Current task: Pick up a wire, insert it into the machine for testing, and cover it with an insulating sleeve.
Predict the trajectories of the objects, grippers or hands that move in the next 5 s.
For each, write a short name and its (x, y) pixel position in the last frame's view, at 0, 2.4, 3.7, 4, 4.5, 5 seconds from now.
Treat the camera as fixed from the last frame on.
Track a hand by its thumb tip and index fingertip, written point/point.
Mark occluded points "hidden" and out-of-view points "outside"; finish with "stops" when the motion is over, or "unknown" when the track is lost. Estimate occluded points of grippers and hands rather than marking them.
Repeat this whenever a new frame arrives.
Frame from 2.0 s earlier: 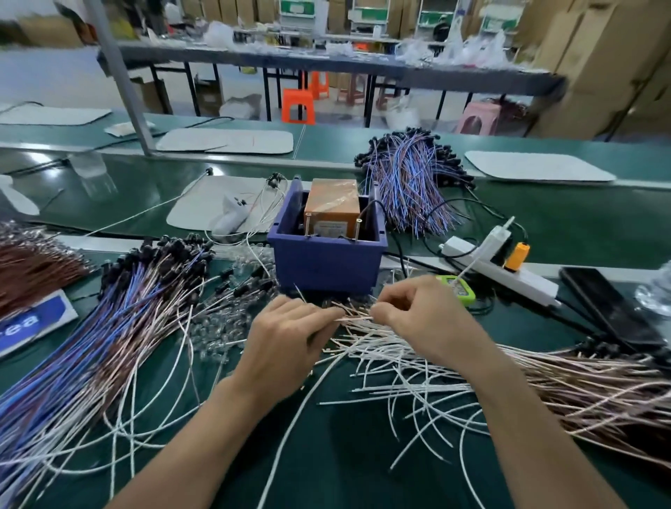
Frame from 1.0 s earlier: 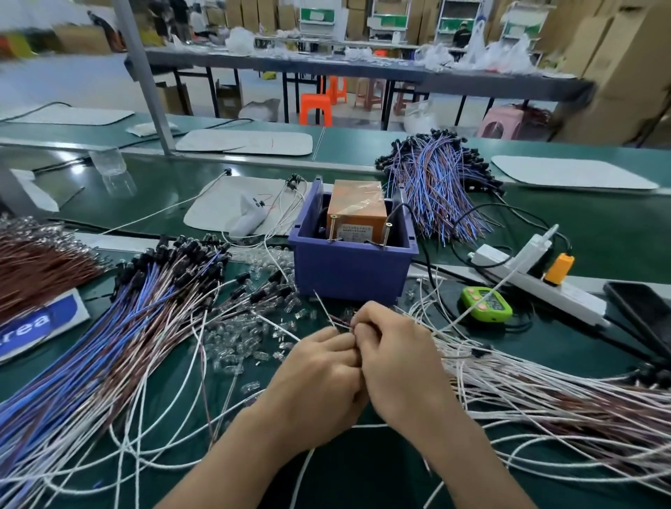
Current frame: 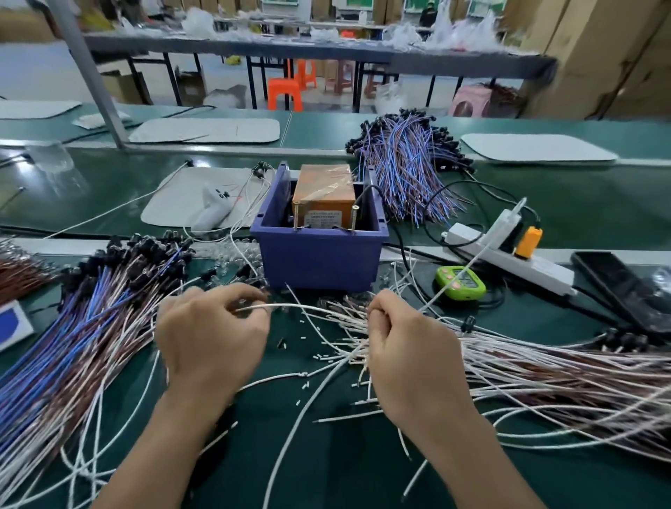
white and brown wire with black connector: (341, 314) (276, 345) (335, 318) (330, 334) (340, 333) (338, 356)
left hand: (258, 305)/(268, 300) (260, 279)/(289, 286) (283, 233)/(288, 231) (273, 236)/(280, 238) (270, 231)/(277, 238) (270, 226)/(276, 235)
right hand: (373, 309)/(372, 330) (291, 297)/(281, 301) (377, 224)/(373, 237) (350, 245)/(346, 254) (319, 217)/(327, 222) (325, 248)/(324, 247)

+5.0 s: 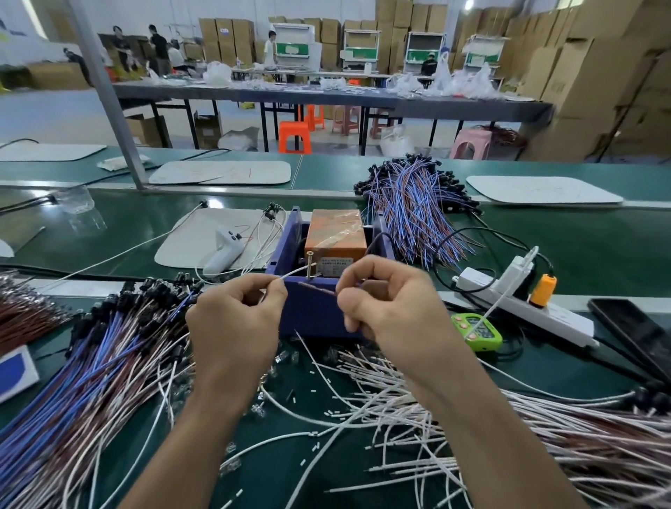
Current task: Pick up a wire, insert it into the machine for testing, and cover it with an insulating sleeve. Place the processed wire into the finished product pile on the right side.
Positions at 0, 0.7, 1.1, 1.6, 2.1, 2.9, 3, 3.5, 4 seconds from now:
white and brown wire with black connector: (351, 420) (345, 390) (352, 387) (354, 403) (351, 449) (348, 364) (367, 358) (484, 365) (582, 379)
left hand: (282, 277)/(289, 288) (281, 274)/(286, 284) (280, 272)/(286, 281) (279, 284)/(287, 295) (269, 275)/(295, 299) (179, 288)/(178, 303) (183, 287)/(185, 296) (481, 339)/(487, 305) (536, 366)/(527, 380)
right hand: (339, 303)/(338, 303) (384, 273)/(388, 277) (382, 280)/(387, 286) (375, 290)/(381, 295) (306, 296)/(310, 309) (371, 357)/(373, 383) (398, 355)/(399, 379) (490, 355)/(472, 359) (645, 378)/(632, 384)

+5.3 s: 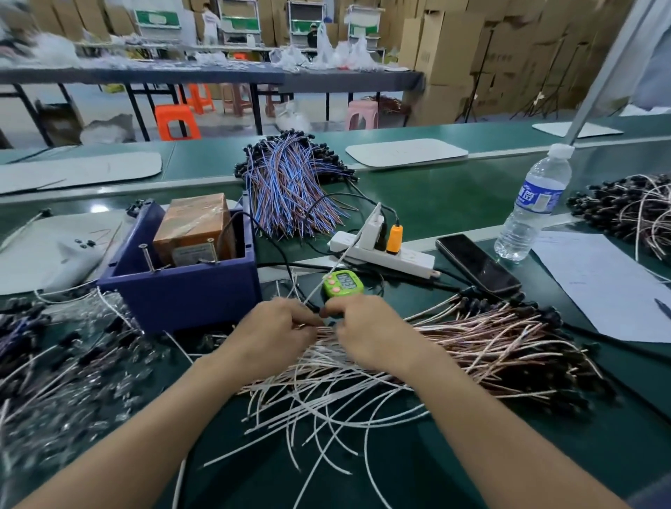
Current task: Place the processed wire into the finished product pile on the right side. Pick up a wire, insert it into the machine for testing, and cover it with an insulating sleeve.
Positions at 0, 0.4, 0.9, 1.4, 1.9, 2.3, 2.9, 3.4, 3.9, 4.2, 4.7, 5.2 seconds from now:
white and brown wire with black connector: (327, 321) (316, 323) (294, 325) hidden hidden hidden hidden hidden hidden hidden hidden hidden
white and brown wire with black connector: hidden hidden hidden hidden hidden outside (61, 360) (176, 353) (221, 347) (214, 352) (184, 353) (124, 378)
left hand: (316, 326)/(326, 324) (260, 323)/(268, 315) (232, 329)/(247, 333) (39, 331)/(55, 325) outside outside/(2, 378) outside (137, 349)/(141, 349) (193, 357)/(191, 339) (96, 378)/(92, 361) (41, 399)/(50, 379) (117, 387)/(129, 358)
right hand: (340, 325)/(319, 320) (332, 314)/(329, 322) (325, 317)/(324, 332) (116, 335)/(97, 330) (61, 383)/outside (1, 380)/outside (171, 321)/(156, 346) (266, 358)/(246, 354) (255, 346)/(246, 364) (280, 348)/(265, 349) (268, 345)/(247, 352) (137, 374)/(114, 399)

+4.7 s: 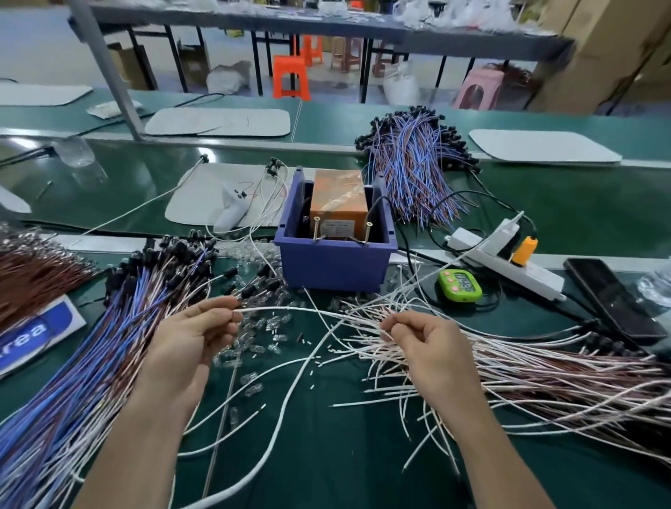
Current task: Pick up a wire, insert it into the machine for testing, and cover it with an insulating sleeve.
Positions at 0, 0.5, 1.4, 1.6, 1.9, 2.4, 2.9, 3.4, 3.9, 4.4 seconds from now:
white and brown wire with black connector: (330, 314) (299, 325) (318, 304) (324, 304) (331, 314) (365, 296) (367, 290) stops
left hand: (230, 318)/(239, 306) (290, 329)/(306, 311) (314, 308)/(323, 293) (321, 292)/(327, 287) (285, 248)/(302, 258) (291, 254)/(297, 251) (305, 245)/(306, 239) (294, 243)/(303, 241) (289, 239)/(296, 243) (289, 241)/(294, 243)
right hand: (396, 325)/(381, 327) (306, 323)/(295, 339) (325, 300)/(306, 304) (326, 297)/(306, 297) (360, 260)/(344, 263) (381, 237)/(382, 241) (375, 247)/(375, 249) (382, 246)/(386, 241) (383, 244)/(392, 246) (385, 240)/(395, 244)

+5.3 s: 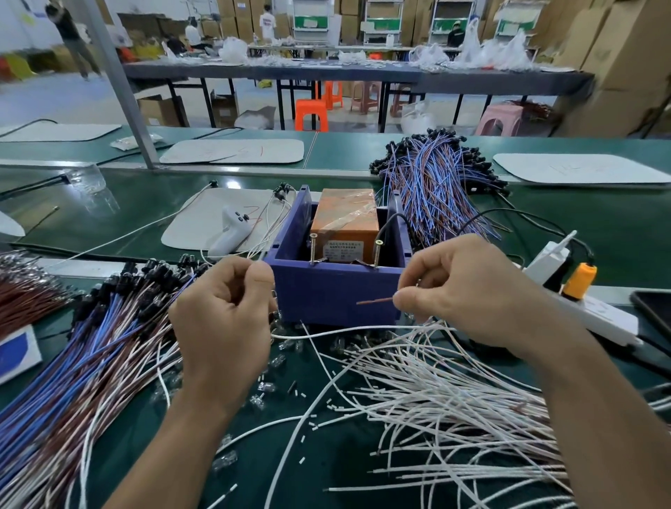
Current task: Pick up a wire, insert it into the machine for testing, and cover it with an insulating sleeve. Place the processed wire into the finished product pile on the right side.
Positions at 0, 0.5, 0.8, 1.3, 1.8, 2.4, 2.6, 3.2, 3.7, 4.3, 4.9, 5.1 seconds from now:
white and brown wire with black connector: (372, 327) (345, 338) (315, 318) (307, 308) (325, 339) (356, 340) (365, 345) (493, 379) (617, 410) (572, 406) hidden hidden
left hand: (260, 262)/(274, 291) (318, 285)/(331, 293) (298, 285)/(299, 306) (220, 275)/(221, 288) (218, 278)/(141, 226) (348, 338)/(365, 329) (356, 345)/(364, 344) (400, 365)/(411, 370) (478, 369)/(495, 382) (428, 366)/(444, 367) (280, 377)/(295, 376) (184, 360)/(196, 359)
right hand: (393, 300)/(400, 303) (338, 291)/(346, 316) (328, 325)/(326, 325) (337, 319)/(317, 304) (345, 336)/(357, 359) (349, 343)/(358, 360) (370, 344)/(374, 357) (581, 397)/(591, 406) outside outside (320, 361)/(286, 362) (229, 355)/(191, 360)

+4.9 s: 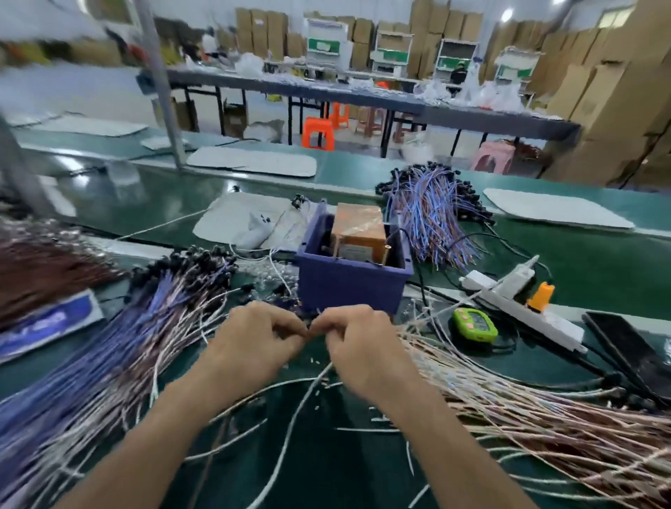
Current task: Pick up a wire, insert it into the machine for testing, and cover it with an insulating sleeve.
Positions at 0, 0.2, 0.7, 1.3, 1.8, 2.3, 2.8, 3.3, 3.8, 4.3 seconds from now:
white and brown wire with black connector: hidden hidden (203, 311) (251, 273) (360, 285) (396, 301) (375, 319) (303, 333) (309, 336) (314, 338)
left hand: (299, 342)/(313, 340) (225, 323)/(234, 323) (191, 320)/(196, 312) (219, 304)/(228, 306) (308, 276)/(312, 279) (389, 303)/(391, 304) (361, 317)/(364, 314) (204, 352)/(215, 350) (137, 403)/(155, 360) (162, 407)/(182, 368)
right hand: (333, 330)/(306, 330) (260, 323)/(230, 324) (241, 306)/(221, 311) (292, 257)/(282, 262) (437, 317)/(430, 320) (405, 301)/(402, 299) (392, 320)/(390, 322) (371, 341)/(367, 343) (366, 345)/(364, 348) (367, 345)/(362, 343)

